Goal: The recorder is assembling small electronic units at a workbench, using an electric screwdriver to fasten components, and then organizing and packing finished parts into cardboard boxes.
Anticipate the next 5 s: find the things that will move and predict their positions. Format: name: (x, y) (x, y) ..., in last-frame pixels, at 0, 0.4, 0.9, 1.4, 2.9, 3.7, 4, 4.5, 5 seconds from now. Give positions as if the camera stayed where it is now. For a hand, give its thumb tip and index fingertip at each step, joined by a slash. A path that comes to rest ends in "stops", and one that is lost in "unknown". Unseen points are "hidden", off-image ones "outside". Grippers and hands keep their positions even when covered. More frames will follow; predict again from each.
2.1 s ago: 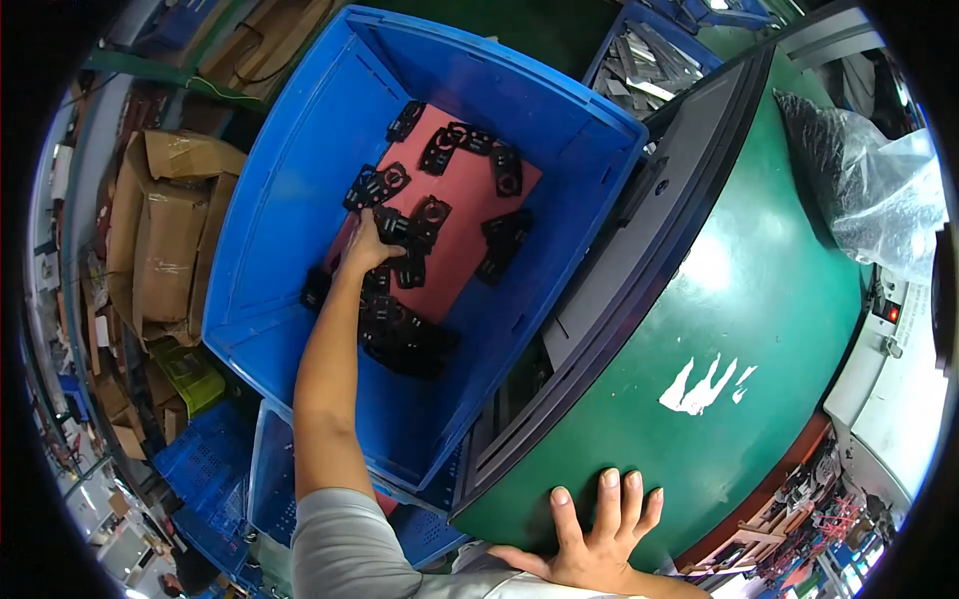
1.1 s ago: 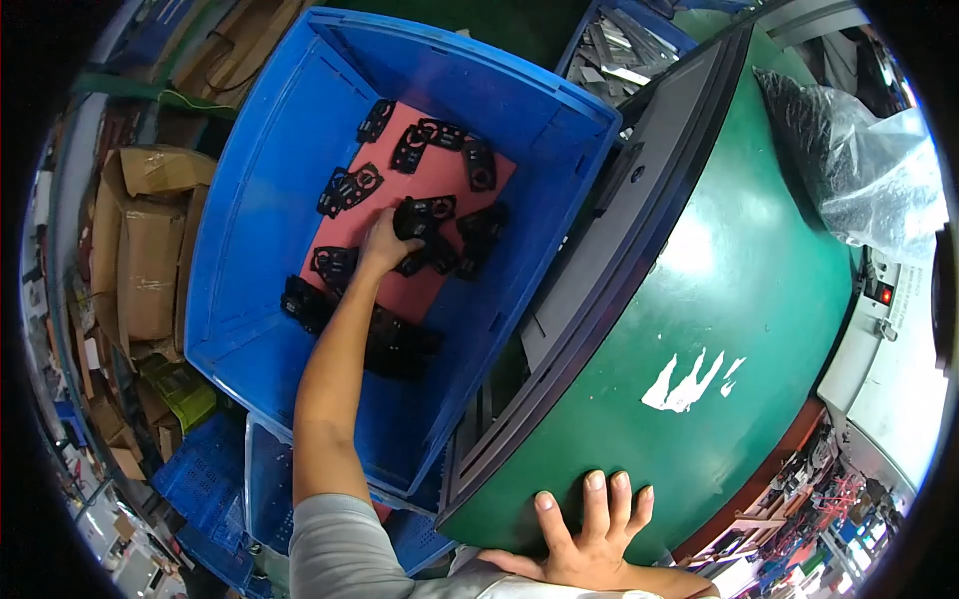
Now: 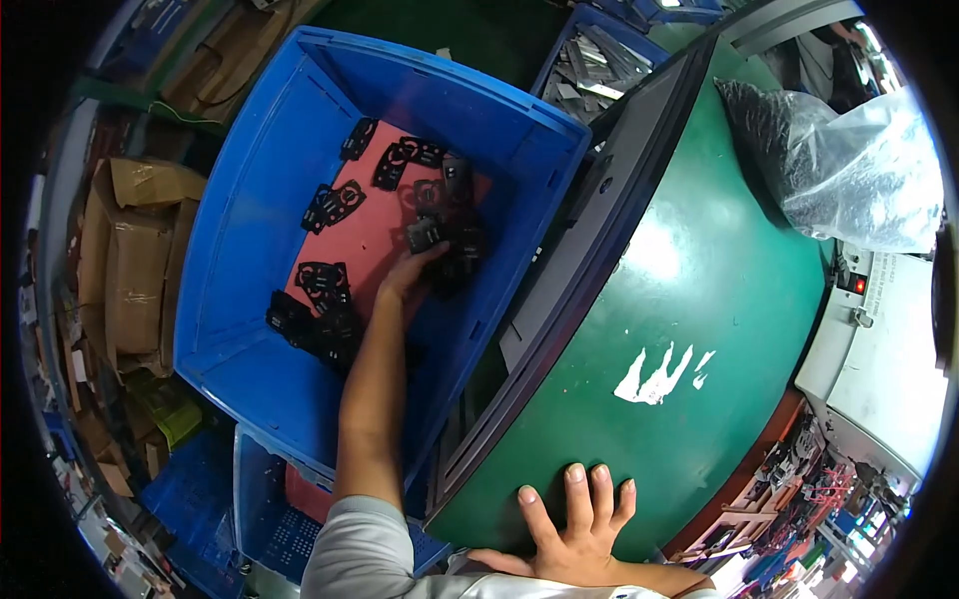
bunch of black metal plates: (445, 244) (444, 231) (305, 215) (237, 266) (748, 396) (787, 462) (782, 451) stops
left hand: (443, 249)/(441, 237) (448, 249)/(439, 225) (318, 246)/(315, 223) (204, 265)/(232, 232) (721, 417)/(769, 387) (752, 496)/(786, 478) (316, 359)/(272, 317) (318, 299)/(318, 272) (297, 320)/(304, 299)
right hand: (477, 555)/(521, 488) (469, 550)/(516, 485) (469, 539)/(519, 475) (547, 597)/(600, 553) (779, 471)/(805, 453) (800, 469)/(818, 452) (650, 570)/(693, 557) (490, 531)/(525, 500) (488, 527)/(511, 499)

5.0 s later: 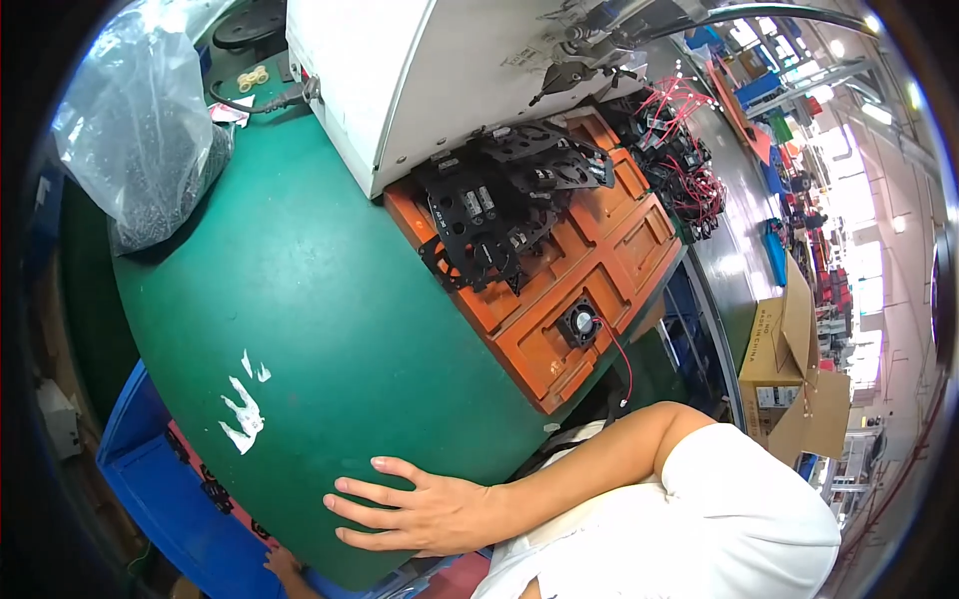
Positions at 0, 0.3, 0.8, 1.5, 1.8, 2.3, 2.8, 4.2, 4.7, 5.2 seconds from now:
bunch of black metal plates: hidden hidden (268, 562) outside (347, 422) (519, 163) (491, 173) stops
small bunch of black metal plates: hidden hidden hidden hidden hidden hidden hidden hidden (270, 513) (261, 539)
left hand: (310, 547)/(298, 534) (303, 563)/(293, 553) (279, 578)/(259, 566) outside (333, 486)/(325, 435) (475, 177)/(479, 185) (369, 318)/(372, 315) (251, 538)/(245, 530) (301, 484)/(255, 502) (262, 520)/(248, 514)
right hand: (401, 548)/(346, 534) (410, 551)/(343, 533) (406, 550)/(343, 532) (420, 550)/(367, 531) (503, 475)/(458, 326) (555, 162)/(526, 124) (625, 198)/(616, 171) (453, 505)/(413, 510) (434, 516)/(354, 525) (418, 540)/(346, 550)

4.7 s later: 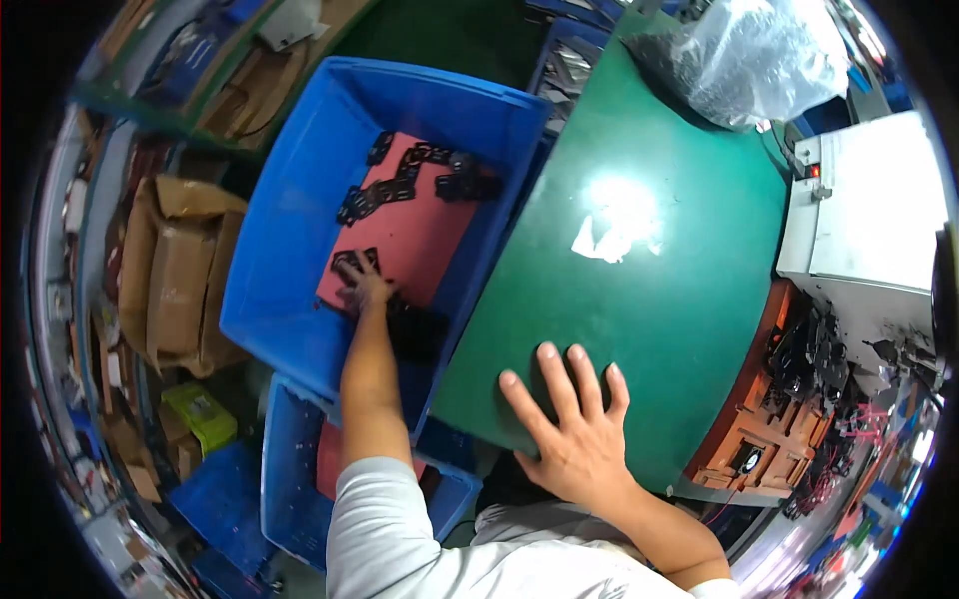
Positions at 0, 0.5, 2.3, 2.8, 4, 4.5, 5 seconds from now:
small bunch of black metal plates: (357, 270) (316, 268) (344, 169) (747, 252) (756, 288) stops
black plate with round fan cutout: hidden hidden hidden hidden (698, 440) (734, 472) (741, 489)
left hand: (397, 289)/(352, 249) (334, 262)/(329, 245) (345, 102)/(311, 84) (743, 270)/(722, 226) (661, 470)/(665, 443) (693, 493)/(709, 471) (728, 486)/(739, 469)
right hand: (526, 449)/(503, 385) (507, 449)/(481, 392) (500, 438)/(520, 369) (609, 508)/(531, 489) (677, 514)/(682, 482) (744, 488)/(742, 454) (743, 506)/(746, 471)

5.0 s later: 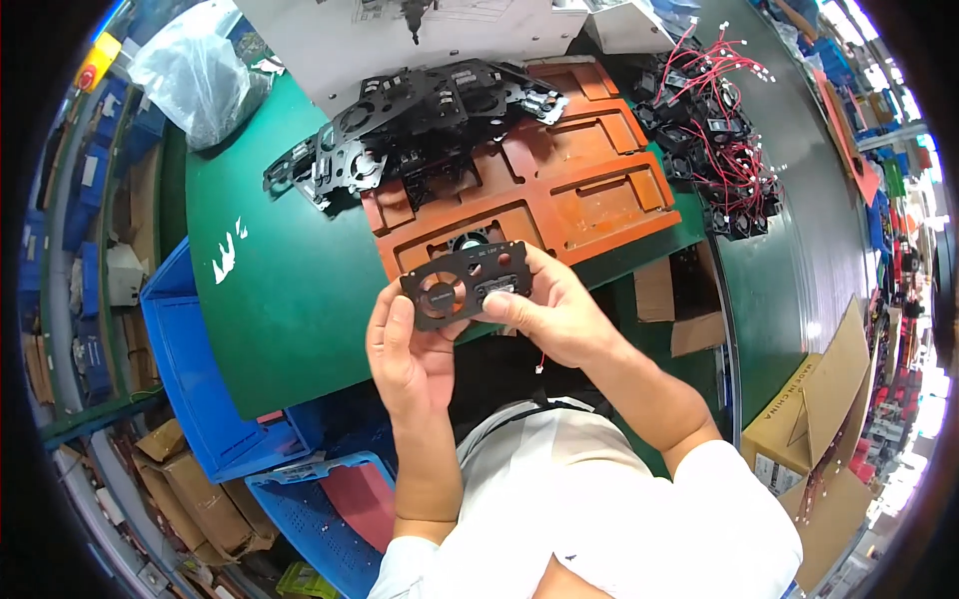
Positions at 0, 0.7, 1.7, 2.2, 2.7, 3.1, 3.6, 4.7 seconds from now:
black plate with round fan cutout: (466, 285) (275, 158) (462, 280) (477, 276) (494, 245) (494, 245) (499, 235) (492, 257)
left hand: (401, 303)/(417, 274) (215, 231)/(232, 194) (394, 296)/(403, 280) (422, 294)/(429, 274) (471, 290)/(455, 254) (456, 292)/(439, 266) (474, 281)/(431, 239) (456, 277)/(438, 254)
right hand: (489, 297)/(477, 261) (429, 395)/(413, 298) (501, 301)/(514, 220) (519, 302)/(526, 218) (529, 266)/(510, 232) (523, 268)/(506, 234) (536, 250)/(521, 216) (525, 285)/(511, 226)

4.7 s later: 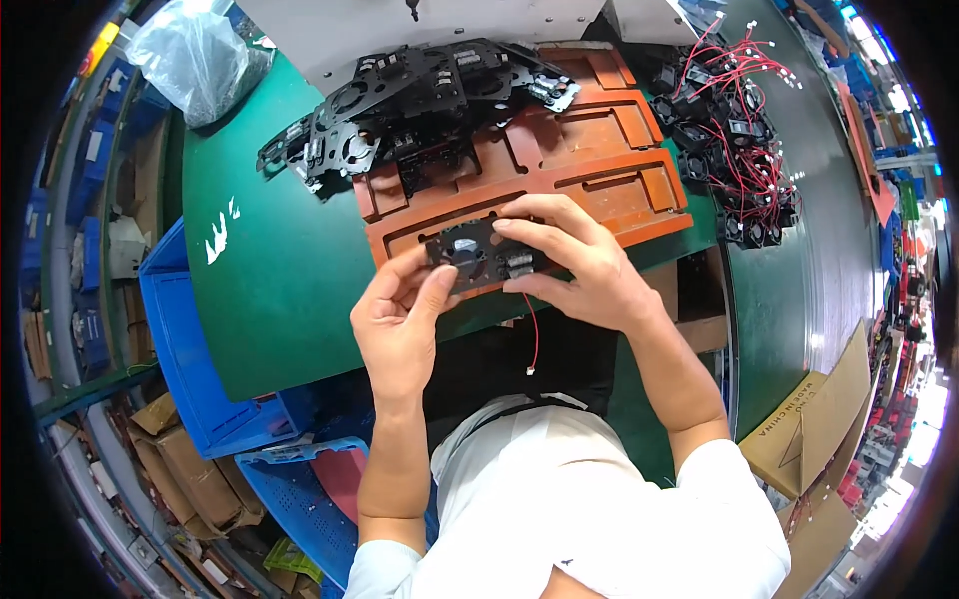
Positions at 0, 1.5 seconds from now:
left hand: (445, 271)/(428, 245) (475, 293)/(470, 258)
right hand: (518, 283)/(505, 220) (518, 263)/(504, 227)

